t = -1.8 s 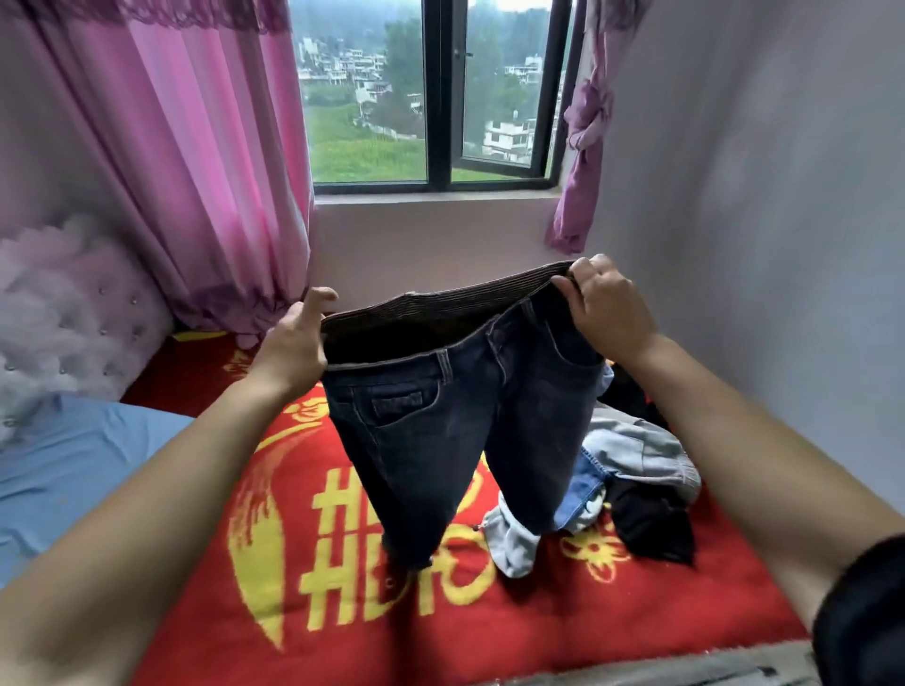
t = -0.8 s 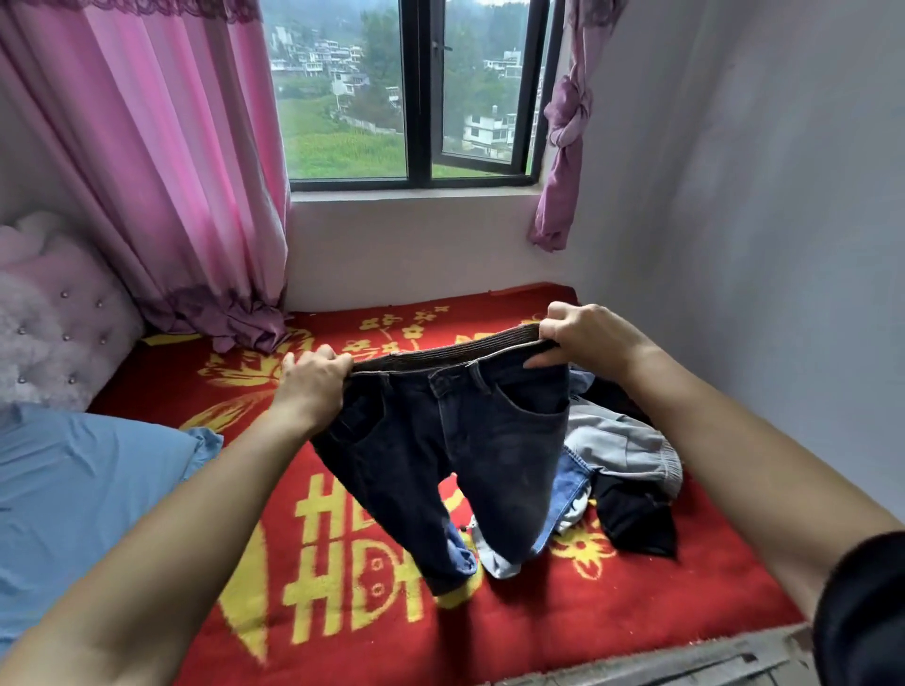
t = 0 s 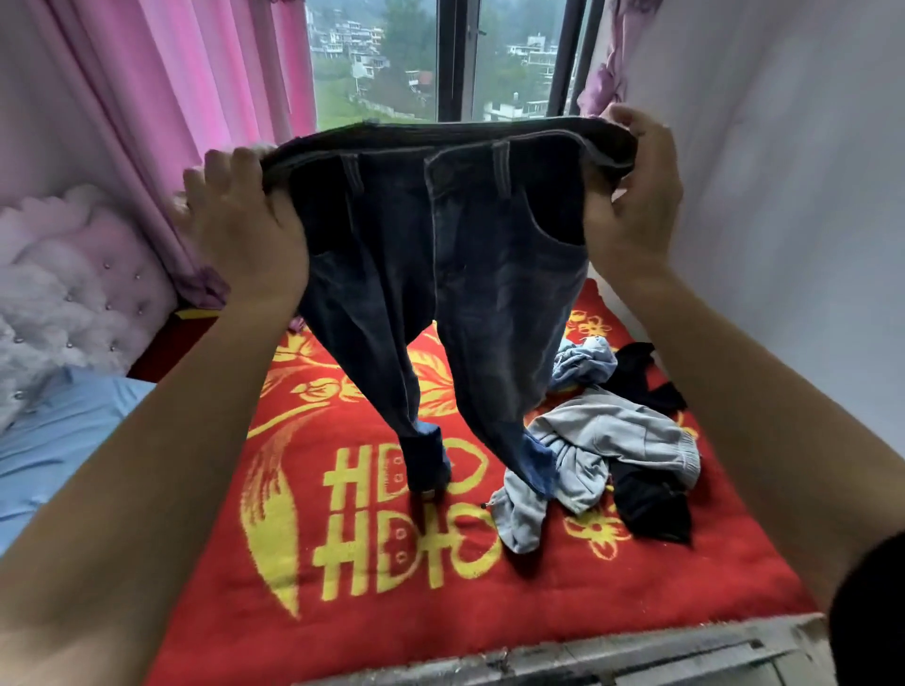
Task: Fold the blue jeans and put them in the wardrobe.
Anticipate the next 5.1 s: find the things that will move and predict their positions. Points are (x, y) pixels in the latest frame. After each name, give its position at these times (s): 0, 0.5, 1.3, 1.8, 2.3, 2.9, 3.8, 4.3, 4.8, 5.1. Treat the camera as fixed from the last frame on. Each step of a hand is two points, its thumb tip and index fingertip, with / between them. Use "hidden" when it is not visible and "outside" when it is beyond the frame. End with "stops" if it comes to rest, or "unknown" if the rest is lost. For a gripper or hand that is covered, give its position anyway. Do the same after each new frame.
blue jeans: (436, 290) (509, 325) (613, 567) (419, 378) (374, 352) (383, 377) (387, 397) (383, 423) (375, 431) (374, 450)
left hand: (267, 190)/(252, 165) (209, 37)/outside outside (238, 194)/(240, 172) (291, 281)/(291, 277) (333, 330)/(333, 328) (355, 336)/(337, 318) (384, 437)/(369, 421) (390, 474)/(373, 461) (402, 541)/(381, 524)
right hand: (592, 165)/(611, 124) outside outside (542, 188)/(553, 173) (447, 277)/(454, 271) (453, 314)/(455, 310) (418, 326)/(431, 308) (407, 422)/(418, 404) (418, 440)/(428, 425) (460, 519)/(486, 507)

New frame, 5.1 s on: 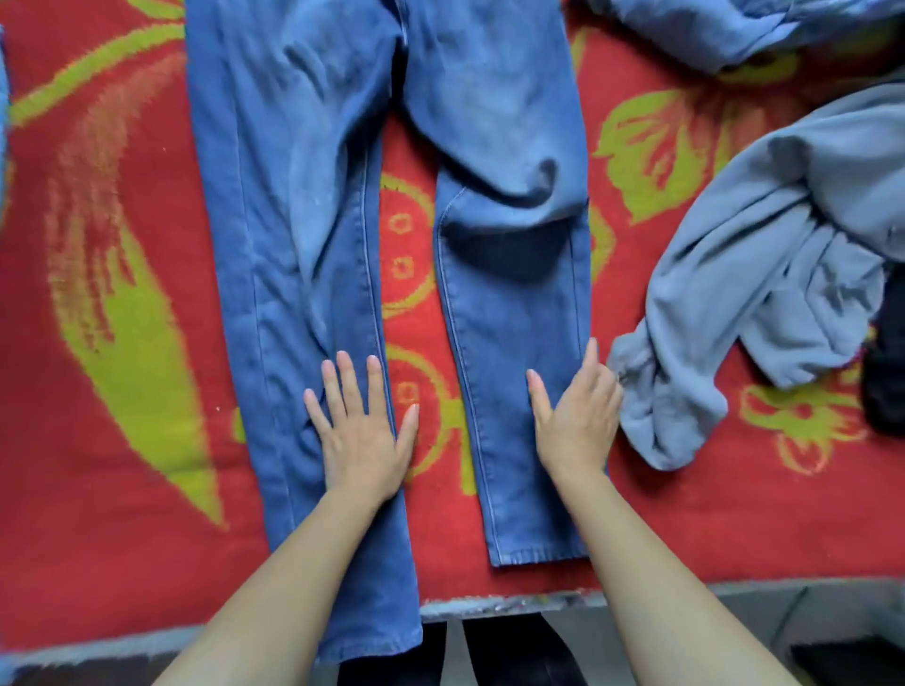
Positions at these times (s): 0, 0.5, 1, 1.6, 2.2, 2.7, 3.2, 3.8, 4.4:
blue jeans: (339, 198) (499, 260) (502, 293) (492, 354) (496, 353) (493, 332) (369, 417) (311, 407) (360, 410)
left hand: (410, 408)/(368, 363) (491, 491)/(480, 503) (431, 619)/(410, 556) outside/(431, 666) (564, 601)/(545, 590) (581, 575)/(563, 565) (393, 650)/(400, 636) (319, 628)/(295, 631) (318, 645)/(312, 648)
right hand: (533, 375)/(589, 352) (563, 476)/(559, 488) (570, 565)/(579, 569) (566, 647)/(567, 633) (591, 426)/(581, 417) (563, 390)/(563, 390) (401, 390)/(413, 390) (316, 437)/(327, 415) (408, 639)/(430, 636)

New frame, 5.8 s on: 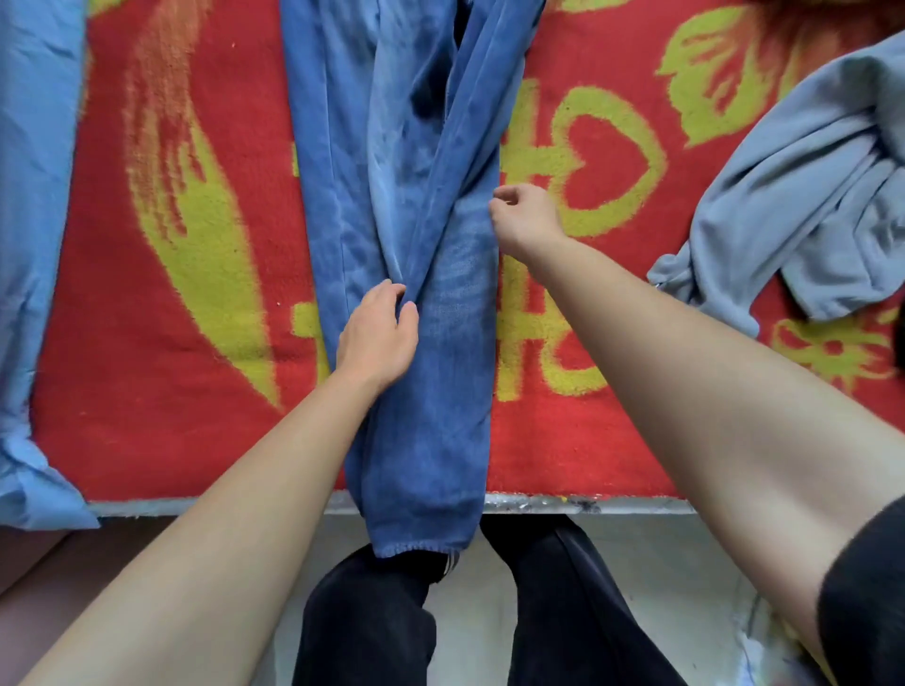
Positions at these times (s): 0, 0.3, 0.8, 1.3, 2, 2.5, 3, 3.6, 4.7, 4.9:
blue jeans: (417, 184) (423, 156) (436, 134) (386, 166) (381, 143) (387, 142) (384, 138) (380, 162) (376, 321) (353, 433)
left hand: (409, 300)/(403, 291) (395, 206)/(397, 175) (477, 203)/(450, 194) (330, 212)/(333, 208) (307, 66)/(302, 81) outside outside/(281, 0) (352, 228)/(330, 252) (406, 634)/(405, 618) (327, 642)/(324, 625)
right hand: (495, 201)/(491, 198) (471, 139)/(486, 150) (537, 124)/(538, 125) (369, 40)/(366, 9) outside outside outside (466, 205)/(451, 240) (449, 652)/(446, 654) (459, 670)/(462, 682)

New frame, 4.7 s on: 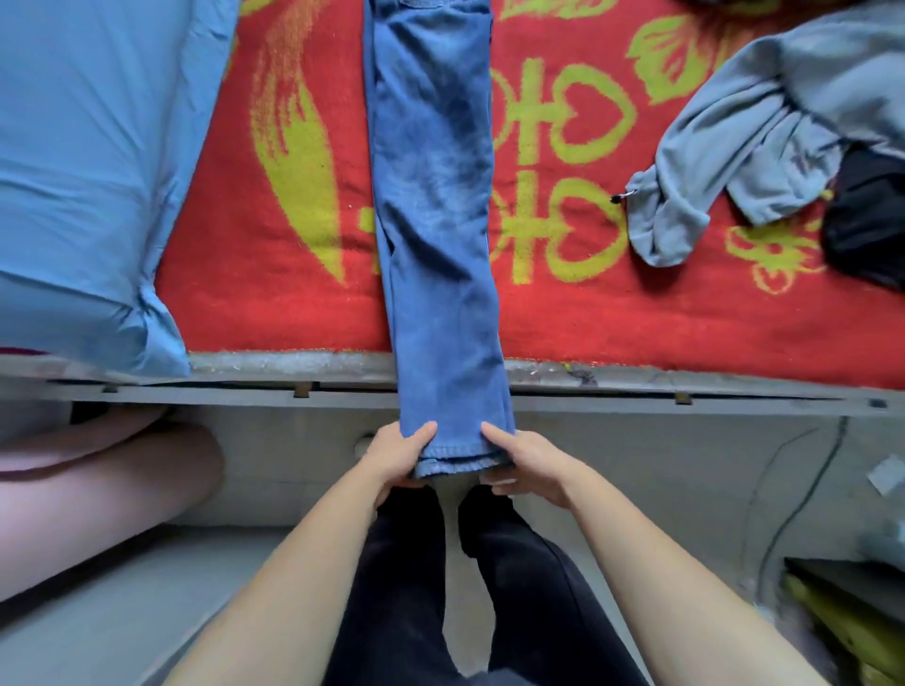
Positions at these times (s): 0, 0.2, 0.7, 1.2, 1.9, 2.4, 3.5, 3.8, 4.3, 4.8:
blue jeans: (436, 163) (432, 173) (394, 289) (412, 348) (439, 236) (437, 248) (433, 232) (432, 227) (434, 226) (433, 151)
left hand: (441, 427)/(438, 430) (392, 376)/(385, 384) (382, 494)/(369, 499) (383, 592)/(375, 593) (411, 354)/(388, 339) (411, 328)/(385, 328) (404, 330)/(403, 349) (400, 328)/(409, 344) (378, 346)/(416, 325) (366, 185)/(408, 217)
right hand: (476, 428)/(472, 448) (487, 396)/(489, 415) (474, 489)/(470, 500) (472, 593)/(489, 566) (482, 357)/(480, 355) (460, 316)/(486, 330) (488, 330)/(488, 345) (492, 387)/(486, 322) (486, 364)/(476, 345) (467, 204)/(471, 219)

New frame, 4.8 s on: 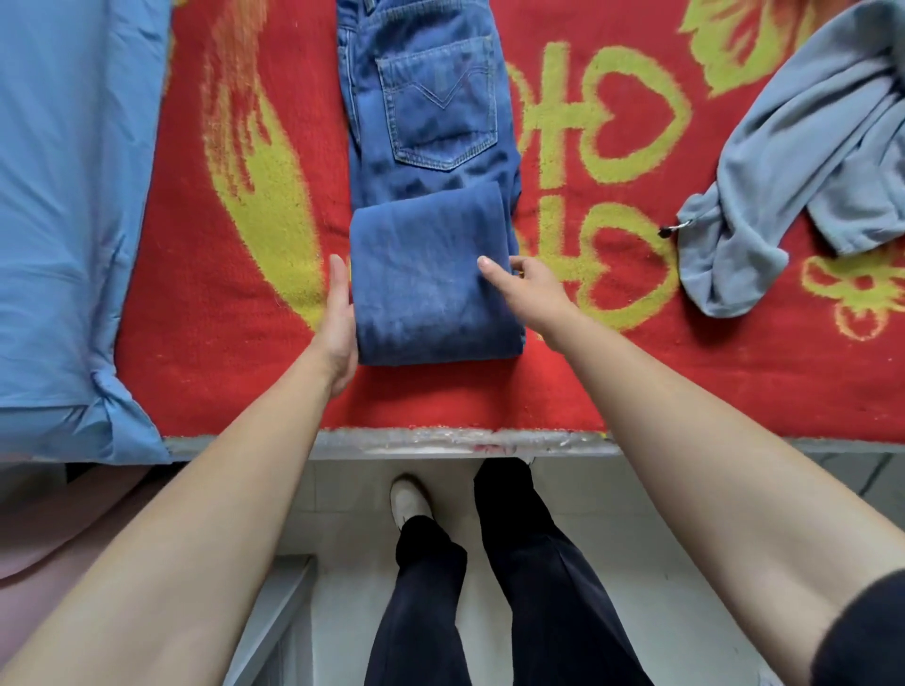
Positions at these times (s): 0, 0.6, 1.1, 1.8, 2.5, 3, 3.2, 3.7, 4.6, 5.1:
blue jeans: (433, 198) (436, 192) (426, 187) (428, 194) (427, 228) (444, 289) (436, 258) (424, 234) (424, 227) (422, 217)
left hand: (350, 257)/(406, 279) (400, 262)/(388, 288) (379, 268)/(343, 254) (418, 333)/(409, 263) (397, 411)/(411, 337) (382, 399)/(400, 346) (381, 267)/(363, 241) (394, 218)/(369, 178) (409, 357)/(412, 285) (406, 325)/(407, 254)
right hand: (479, 261)/(484, 273) (485, 234)/(500, 246) (482, 251)/(508, 203) (466, 311)/(473, 245) (484, 397)/(471, 342) (520, 358)/(499, 281) (478, 229)/(513, 168) (456, 214)/(467, 168) (493, 343)/(476, 275) (485, 285)/(474, 243)

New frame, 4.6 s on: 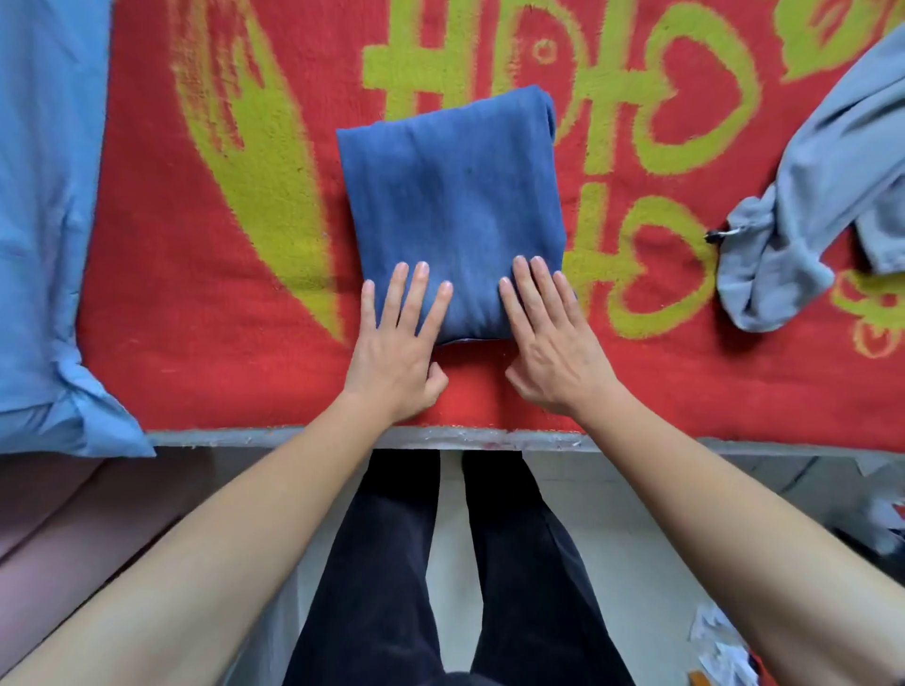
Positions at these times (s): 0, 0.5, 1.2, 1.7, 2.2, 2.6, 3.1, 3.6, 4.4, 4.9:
blue jeans: (455, 215) (457, 205) (203, 528) outside outside outside outside outside outside outside
left hand: (430, 361)/(438, 282) (428, 325)/(435, 246) outside/(118, 621) outside outside outside outside outside outside outside
right hand: (522, 351)/(512, 277) (523, 291)/(513, 241) (456, 582)/(410, 477) outside outside outside outside outside outside outside

